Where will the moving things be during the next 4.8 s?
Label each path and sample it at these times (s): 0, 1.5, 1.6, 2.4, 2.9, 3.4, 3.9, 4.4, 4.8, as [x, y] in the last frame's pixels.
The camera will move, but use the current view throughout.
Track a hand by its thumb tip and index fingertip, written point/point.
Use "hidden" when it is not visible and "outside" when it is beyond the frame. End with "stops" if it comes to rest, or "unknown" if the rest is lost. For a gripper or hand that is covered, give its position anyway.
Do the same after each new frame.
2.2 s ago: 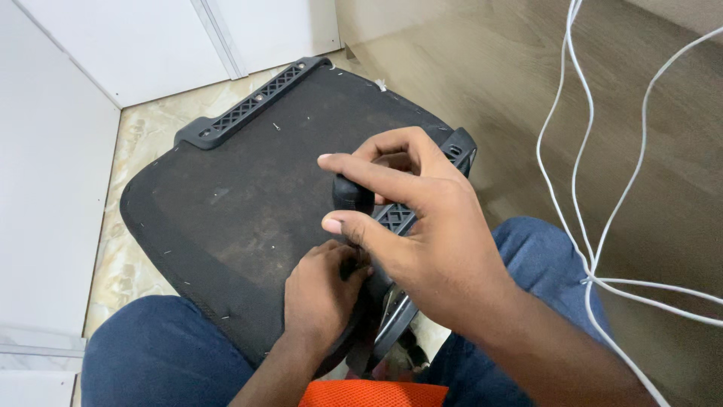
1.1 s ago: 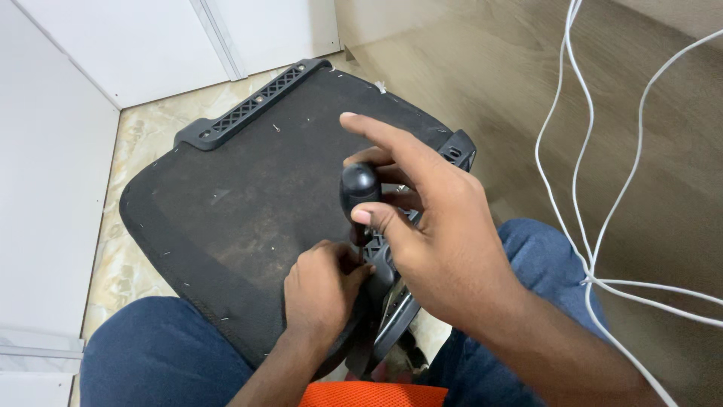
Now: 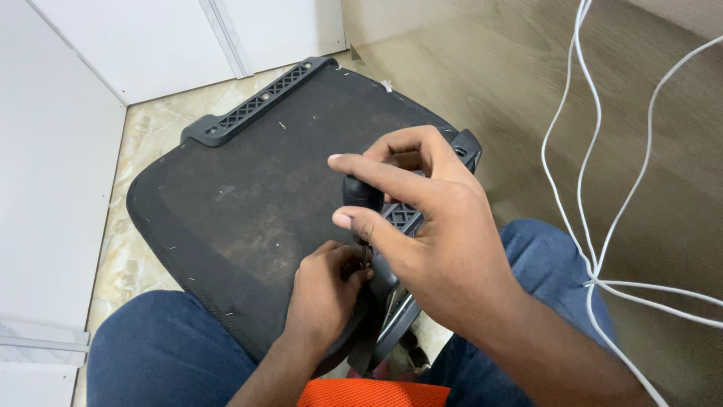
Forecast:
black-handled screwdriver: [361, 201] [367, 199] [367, 198] [359, 202] [377, 187] [372, 197] [369, 199] stops
left hand: [364, 270]/[364, 255] [367, 273]/[363, 254] [368, 273]/[364, 258] [367, 269]/[363, 259] [367, 266]/[359, 258] [370, 267]/[355, 269] [368, 266]/[357, 269] [369, 266]/[356, 260] [370, 271]/[360, 257]
right hand: [340, 224]/[333, 165] [377, 211]/[344, 156] [376, 205]/[339, 159] [335, 228]/[328, 172] [372, 202]/[351, 153] [390, 206]/[346, 161] [354, 218]/[338, 169] [356, 215]/[339, 161] [374, 209]/[337, 167]

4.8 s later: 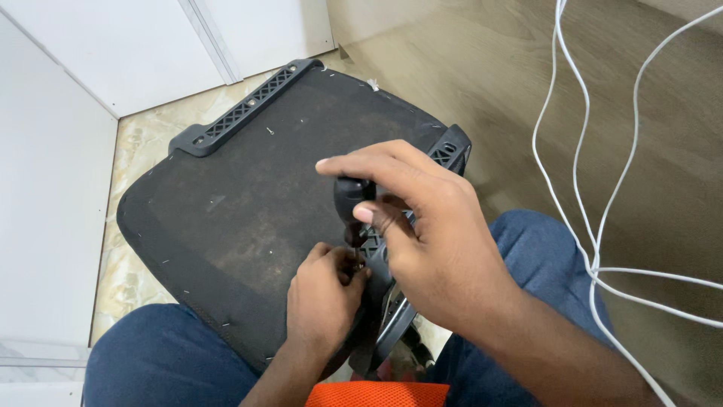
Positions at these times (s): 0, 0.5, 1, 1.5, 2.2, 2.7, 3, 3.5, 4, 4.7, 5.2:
black-handled screwdriver: [352, 203] [358, 203] [367, 202] [360, 208] [348, 210] [344, 214] [355, 198] [350, 204] [335, 216] [341, 213] [348, 194]
left hand: [366, 272]/[356, 258] [364, 269]/[354, 263] [363, 269]/[353, 264] [358, 270]/[355, 264] [358, 271]/[351, 255] [358, 261]/[353, 266] [360, 267]/[346, 264] [343, 257]/[343, 263] [356, 260]/[350, 255] [370, 258]/[361, 263] [359, 271]/[358, 257]
right hand: [361, 212]/[320, 172] [370, 213]/[329, 171] [352, 224]/[348, 175] [326, 229]/[355, 183] [356, 228]/[322, 166] [332, 238]/[319, 175] [351, 215]/[332, 156] [351, 230]/[323, 166] [317, 234]/[303, 177] [314, 229]/[312, 178] [340, 215]/[329, 151]

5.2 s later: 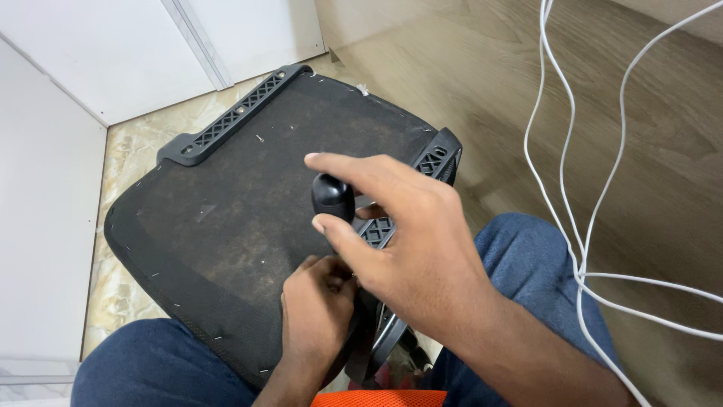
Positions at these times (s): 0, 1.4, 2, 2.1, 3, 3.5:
black-handled screwdriver: [333, 206] [344, 210] [352, 201] [349, 203] [331, 224] [343, 214]
right hand: [325, 227]/[313, 163] [349, 222]/[317, 165] [360, 206]/[327, 151] [364, 211]/[329, 158] [326, 239]/[301, 185] [323, 235]/[336, 184]

